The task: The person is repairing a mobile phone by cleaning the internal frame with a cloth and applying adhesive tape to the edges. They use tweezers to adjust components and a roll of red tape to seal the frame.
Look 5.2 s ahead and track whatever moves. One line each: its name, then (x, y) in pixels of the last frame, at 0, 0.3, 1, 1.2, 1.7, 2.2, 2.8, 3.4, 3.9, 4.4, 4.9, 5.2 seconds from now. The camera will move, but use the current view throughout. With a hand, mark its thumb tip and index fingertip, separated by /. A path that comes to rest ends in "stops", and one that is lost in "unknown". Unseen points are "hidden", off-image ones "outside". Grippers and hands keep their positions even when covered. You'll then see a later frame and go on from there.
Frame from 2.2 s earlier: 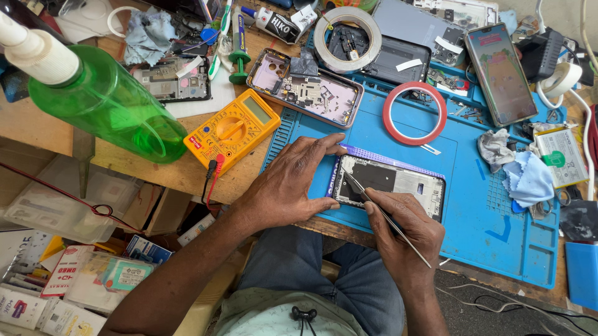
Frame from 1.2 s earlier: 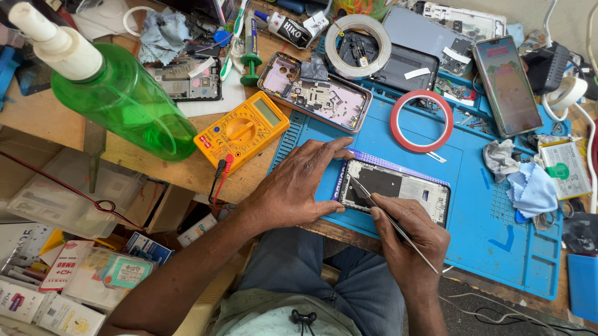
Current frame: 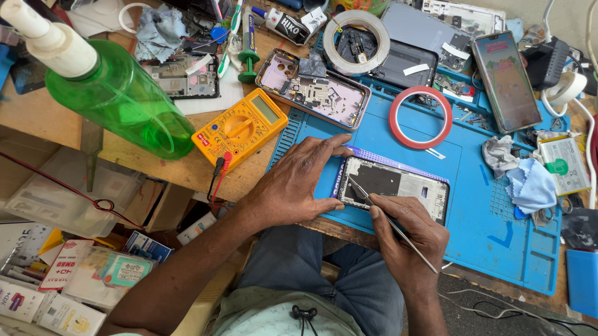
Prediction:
metal tweezers: (393, 225) (393, 225) (393, 221) (392, 222) (392, 222) (394, 223) (389, 222) (391, 220) (409, 234) (455, 243) (453, 242) (433, 237)
silver and black phone frame: (393, 191) (394, 191) (396, 192) (395, 192) (395, 193) (395, 192) (396, 193) (403, 197) stops
right hand: (372, 210)/(375, 196) (372, 209)/(375, 196) (373, 208)/(377, 192) (371, 208)/(375, 192) (371, 208)/(375, 192) (373, 209)/(377, 195) (369, 206)/(375, 190) (378, 205)/(386, 188) (402, 214)/(412, 199) (446, 224)/(457, 210) (441, 218)/(451, 207) (426, 216)/(437, 203)

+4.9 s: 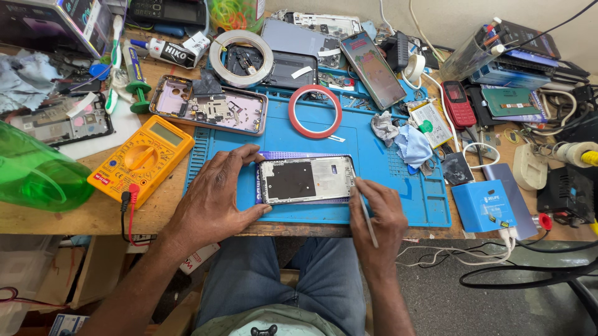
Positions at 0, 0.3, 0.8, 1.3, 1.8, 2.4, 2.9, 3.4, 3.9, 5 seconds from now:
metal tweezers: (364, 207) (348, 208) (366, 205) (364, 205) (350, 206) (364, 191) (417, 224) hidden hidden (427, 210)
silver and black phone frame: (306, 179) (306, 178) (304, 180) (304, 180) (302, 180) (306, 178) (308, 197) (318, 197) stops
roll of red tape: (315, 111) (315, 111) (315, 111) (315, 111) (315, 111) (315, 111) (315, 111) (315, 109) (323, 169) (309, 293)
left hand: (267, 211)/(254, 146) (266, 210)/(255, 146) (263, 212)/(252, 148) (265, 212)/(252, 147) (263, 211)/(252, 149) (317, 234)/(287, 156) (266, 214)/(287, 149) (273, 248)/(275, 237) (304, 165)/(295, 111) (280, 266)/(299, 257)
right hand: (351, 191)/(355, 179) (339, 193)/(343, 179) (353, 191)/(359, 178) (354, 191)/(360, 176) (339, 189)/(344, 175) (351, 183)/(359, 169) (395, 182)/(415, 201) (335, 137)/(323, 123) (360, 150)/(347, 151) (371, 257)/(364, 248)

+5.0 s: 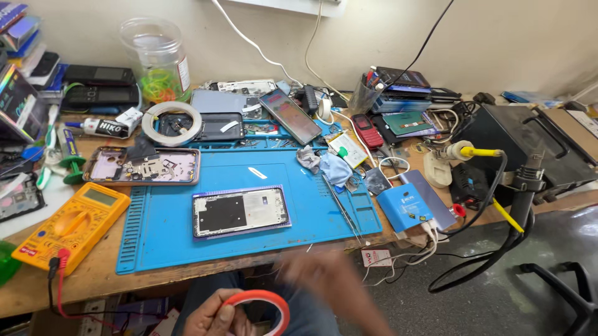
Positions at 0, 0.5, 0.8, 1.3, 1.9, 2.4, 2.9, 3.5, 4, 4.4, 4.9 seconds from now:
roll of red tape: (254, 315) (237, 273) (233, 276) (209, 280) (214, 314) (204, 318) (215, 301) (204, 291) (187, 311) (193, 321) (196, 313)
light blue cleaning cloth: (335, 169) (383, 176) (257, 284) (244, 249) (250, 311) (240, 313) (231, 307) (226, 302) (266, 289) (239, 321) (238, 317)
left hand: (225, 301)/(246, 289) (223, 259)/(239, 256) (236, 260)/(241, 266) (211, 257)/(221, 258) (226, 291)/(222, 316) (224, 293)/(227, 316) (192, 290)/(200, 320) (173, 292)/(188, 315) (166, 299)/(184, 324) (215, 319)/(210, 326) (211, 308)/(209, 308)
right hand: (299, 261)/(292, 255) (361, 173)/(363, 171) (259, 271)/(257, 254) (256, 265)/(253, 244) (248, 285)/(253, 290) (238, 291)/(246, 295) (246, 289)/(233, 292) (270, 276)/(272, 291) (271, 286)/(265, 270) (236, 310)/(224, 294) (241, 301)/(237, 292)

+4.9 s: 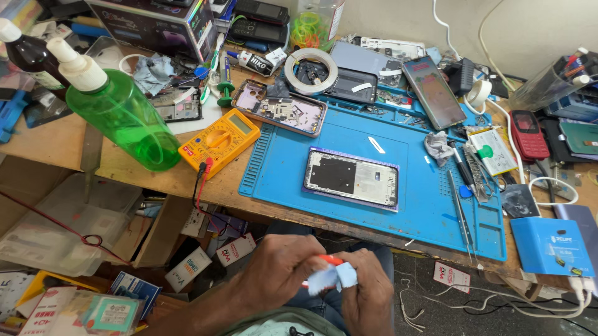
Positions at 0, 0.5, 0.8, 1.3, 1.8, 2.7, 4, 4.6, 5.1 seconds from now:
roll of red tape: (325, 265) (322, 259) (312, 232) (265, 208) (268, 214) (310, 211) (335, 235) (326, 223) (326, 224)
light blue cleaning cloth: (332, 278) (337, 273) (317, 261) (403, 191) (306, 201) (439, 169) stops
left hand: (323, 262)/(316, 259) (318, 251)/(312, 250) (267, 204)/(284, 223) (227, 162)/(247, 184) (236, 169)/(275, 175) (287, 185)/(295, 186) (325, 217)/(327, 220) (304, 194)/(314, 196) (301, 199)/(312, 200)
right hand: (343, 267)/(341, 257) (351, 268)/(347, 262) (321, 264)/(313, 254) (410, 192)/(412, 167) (321, 214)/(305, 195) (330, 227)/(328, 217) (355, 250)/(345, 246) (356, 243)/(343, 243) (350, 244)/(340, 242)

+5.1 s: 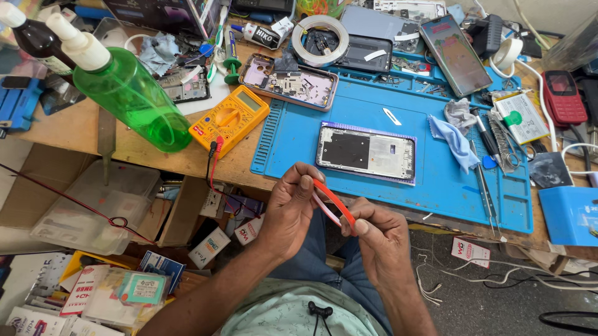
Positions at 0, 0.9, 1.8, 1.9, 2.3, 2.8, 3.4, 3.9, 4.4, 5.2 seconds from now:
roll of red tape: (332, 204) (338, 214) (337, 218) (337, 218) (336, 216) (335, 215) (334, 213) (315, 195) (310, 196) hidden
left hand: (305, 180)/(316, 182) (335, 211)/(333, 203) (333, 220)/(332, 207) (334, 222)/(333, 207) (332, 223)/(333, 204) (330, 222)/(328, 209) (331, 224)/(333, 210) (329, 217)/(329, 205) (323, 222)/(328, 211) (305, 165)/(319, 159)
right hand: (357, 224)/(346, 222) (348, 223)/(353, 208) (349, 229)/(351, 215) (349, 229)/(351, 215) (355, 230)/(356, 216) (343, 224)/(347, 207) (352, 228)/(355, 214) (349, 220)/(349, 202) (348, 215)/(346, 208) (400, 167)/(402, 172)

